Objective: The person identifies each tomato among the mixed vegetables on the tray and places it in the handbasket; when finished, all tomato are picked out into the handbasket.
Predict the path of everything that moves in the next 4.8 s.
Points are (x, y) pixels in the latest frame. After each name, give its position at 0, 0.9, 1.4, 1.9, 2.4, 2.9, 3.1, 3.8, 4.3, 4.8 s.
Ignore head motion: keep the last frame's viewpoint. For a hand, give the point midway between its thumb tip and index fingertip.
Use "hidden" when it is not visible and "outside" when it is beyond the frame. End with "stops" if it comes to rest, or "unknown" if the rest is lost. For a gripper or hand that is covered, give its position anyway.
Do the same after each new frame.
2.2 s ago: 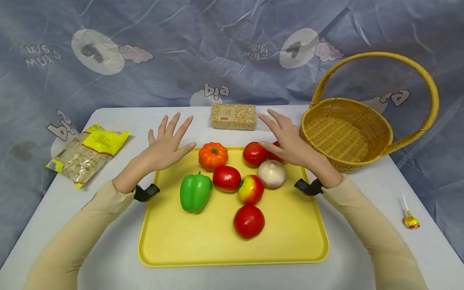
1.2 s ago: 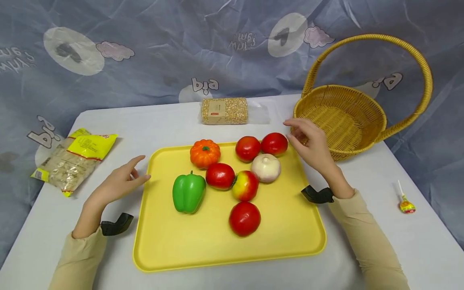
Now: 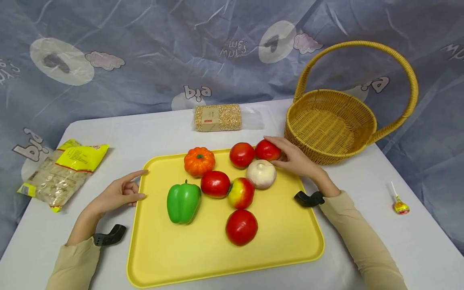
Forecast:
red tomato with a yellow patch: (268, 150) (271, 147) (277, 139) (299, 124) (316, 113) (320, 119) stops
right hand: (273, 151) (275, 147) (282, 140) (305, 124) (321, 112) (326, 118) (327, 118) (332, 117) (343, 115) (339, 111)

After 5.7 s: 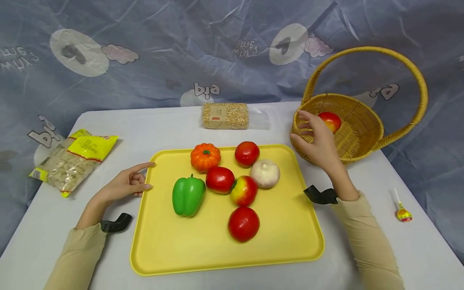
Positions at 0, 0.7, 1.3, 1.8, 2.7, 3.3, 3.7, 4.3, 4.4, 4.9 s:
red tomato: (247, 154) (247, 154) (247, 154) (246, 155) (250, 146) (271, 139) (291, 133) (318, 125) (320, 125) (321, 126)
right hand: (300, 123) (268, 134) (255, 146) (248, 152) (255, 145) (277, 137) (299, 132) (326, 122) stops

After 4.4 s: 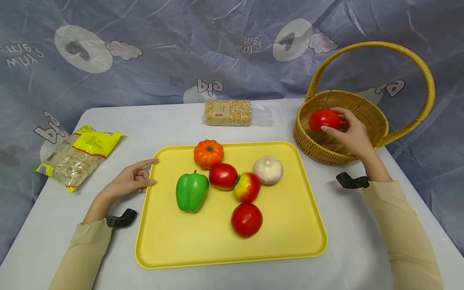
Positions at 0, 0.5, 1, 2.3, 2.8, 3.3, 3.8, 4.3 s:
right hand: (333, 119) (334, 120) (336, 119) (345, 116) (346, 115) (328, 131) (296, 157) (264, 176)

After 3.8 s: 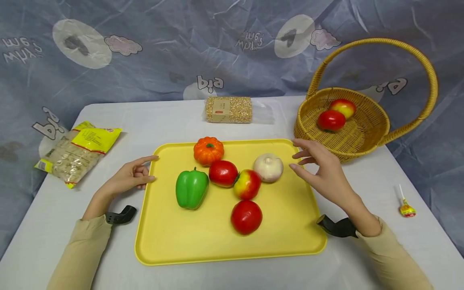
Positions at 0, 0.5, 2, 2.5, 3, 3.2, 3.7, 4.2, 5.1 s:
yellow-red tomato with a green stem: (247, 184) (247, 184) (253, 181) (274, 157) (304, 138) (313, 130) (324, 127) (320, 125) (316, 118)
right hand: (297, 155) (265, 174) (254, 182) (283, 162) (311, 141) (321, 133) (330, 125) (325, 123) (326, 117)

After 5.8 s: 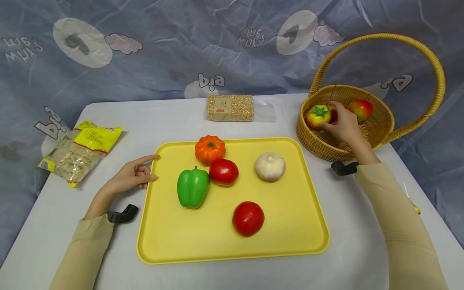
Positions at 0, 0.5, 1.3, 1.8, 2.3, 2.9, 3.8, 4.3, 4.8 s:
glossy red oval tomato: (224, 172) (224, 172) (224, 172) (224, 172) (224, 172) (224, 172) (223, 179) (224, 179) (234, 169)
right hand: (330, 113) (333, 110) (315, 119) (282, 139) (249, 158) (230, 175) (224, 183) (225, 182) (237, 173)

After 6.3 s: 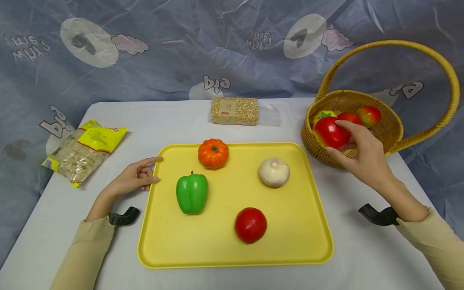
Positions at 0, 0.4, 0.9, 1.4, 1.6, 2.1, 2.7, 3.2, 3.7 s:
right hand: (338, 138) (346, 134) (343, 135) (341, 135) (342, 135) (345, 137) (357, 137) (354, 141) (337, 153)

